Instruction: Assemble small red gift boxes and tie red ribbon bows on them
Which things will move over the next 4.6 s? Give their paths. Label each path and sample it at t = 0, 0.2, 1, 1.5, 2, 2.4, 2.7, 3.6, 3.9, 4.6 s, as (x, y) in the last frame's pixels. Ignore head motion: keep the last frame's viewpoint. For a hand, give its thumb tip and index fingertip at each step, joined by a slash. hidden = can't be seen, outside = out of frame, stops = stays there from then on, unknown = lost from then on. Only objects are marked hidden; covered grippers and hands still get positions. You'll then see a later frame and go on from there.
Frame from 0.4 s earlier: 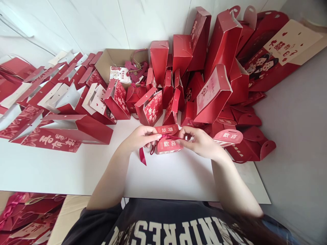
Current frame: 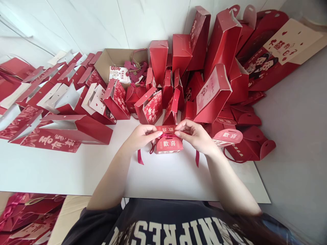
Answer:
red satin ribbon: (168, 136) (168, 135) (168, 131) (168, 132) (165, 131) (166, 131) (168, 129) (164, 130) stops
left hand: (163, 133)/(158, 140) (162, 131)/(157, 138) (165, 133)/(165, 137) (168, 134)/(168, 135) (159, 127)/(153, 135) (161, 132)/(157, 137) (168, 128)/(170, 131) (167, 127)/(167, 130) stops
right hand: (176, 133)/(177, 131) (175, 130)/(177, 129) (174, 129)/(172, 127) (173, 129)/(172, 127) (174, 129)/(172, 127) (173, 129)/(171, 127) (173, 129)/(172, 129) (173, 129)/(175, 129) (176, 136)/(176, 138) (177, 129)/(178, 135)

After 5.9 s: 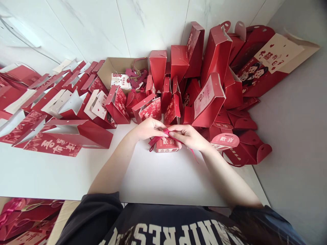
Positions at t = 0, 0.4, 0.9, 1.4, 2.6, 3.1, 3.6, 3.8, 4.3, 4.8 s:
red satin ribbon: (167, 132) (166, 135) (165, 139) (164, 139) (168, 132) (169, 134) (168, 135) (167, 135) (158, 141) (168, 134)
left hand: (168, 136)/(170, 135) (170, 135)/(169, 138) (171, 136)/(171, 136) (171, 135)/(171, 136) (170, 135)/(166, 132) (170, 133)/(167, 133) (169, 133)/(164, 132) stops
right hand: (170, 133)/(164, 133) (168, 137)/(165, 135) (169, 140)/(164, 136) (169, 139)/(164, 136) (172, 131)/(171, 134) (172, 130)/(172, 133) (169, 132)/(168, 134) (171, 132)/(169, 130) (166, 139)/(164, 142) (170, 130)/(171, 133)

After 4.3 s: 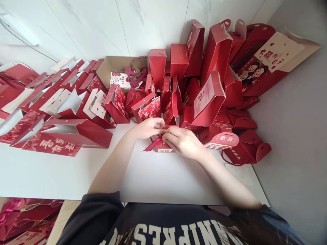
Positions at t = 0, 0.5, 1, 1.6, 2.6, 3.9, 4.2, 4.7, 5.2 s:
red satin ribbon: (157, 140) (167, 133) (167, 135) (166, 135) (161, 138) (166, 134) (165, 135) (165, 134) (163, 136)
left hand: (170, 131)/(163, 131) (169, 132)/(164, 131) (169, 132)/(164, 131) (168, 133)/(165, 132) (169, 130)/(165, 131) (170, 130)/(165, 132) (169, 131)/(166, 133) (166, 137)/(167, 131) (168, 138)/(169, 131)
right hand: (166, 139)/(164, 141) (170, 130)/(171, 132) (169, 130)/(170, 132) (168, 136)/(169, 134) (171, 138)/(165, 138) (171, 129)/(172, 131) (169, 134)/(169, 131) (169, 133)/(168, 133) (168, 134)/(168, 134)

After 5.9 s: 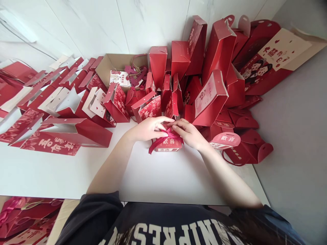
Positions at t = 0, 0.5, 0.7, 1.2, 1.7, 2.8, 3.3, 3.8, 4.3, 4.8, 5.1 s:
left hand: (168, 135)/(174, 122) (167, 135)/(172, 130) (166, 135)/(169, 133) (166, 133)/(169, 133) (165, 136)/(168, 134) (163, 135)/(165, 137) (163, 136)/(164, 140) (162, 135)/(163, 139) (162, 135)/(163, 140) (162, 137)/(159, 135) (159, 134)/(161, 132)
right hand: (172, 127)/(168, 129) (171, 131)/(170, 132) (170, 133)/(169, 134) (171, 138)/(167, 140) (176, 134)/(169, 138) (170, 133)/(166, 134) (170, 135)/(168, 136) (170, 134)/(169, 136) (170, 132)/(166, 135) (170, 133)/(170, 136) (170, 133)/(170, 136)

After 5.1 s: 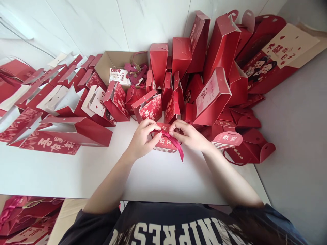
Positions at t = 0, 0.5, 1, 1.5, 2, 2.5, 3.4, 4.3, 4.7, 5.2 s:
left hand: (160, 133)/(161, 132) (160, 133)/(157, 138) (160, 133)/(158, 138) (159, 134)/(156, 138) (160, 140)/(167, 150) (162, 137)/(163, 136) (164, 135)/(164, 135) (160, 130)/(165, 128) (162, 131)/(165, 131) (161, 133)/(168, 130)
right hand: (170, 133)/(171, 135) (173, 133)/(176, 136) (179, 132)/(182, 135) (183, 132)/(186, 135) (184, 129)/(174, 130) (177, 131)/(178, 134) (174, 133)/(178, 138) (174, 135)/(180, 142) stops

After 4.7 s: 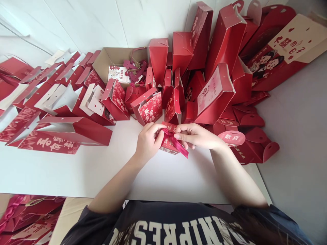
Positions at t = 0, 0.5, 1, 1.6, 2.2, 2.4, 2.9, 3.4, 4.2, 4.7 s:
left hand: (162, 131)/(165, 130) (161, 133)/(168, 129) (166, 138)/(163, 139) (166, 134)/(161, 138) (165, 134)/(160, 139) (164, 134)/(159, 140) (165, 133)/(154, 139) (165, 136)/(154, 139) (163, 134)/(158, 141) (164, 133)/(157, 140)
right hand: (174, 135)/(180, 141) (174, 135)/(180, 140) (175, 131)/(181, 139) (174, 132)/(184, 138) (175, 131)/(184, 137) (176, 130)/(184, 136) (170, 143)/(181, 144) (182, 138)/(180, 142) (186, 139)/(187, 141) (182, 141)/(189, 149)

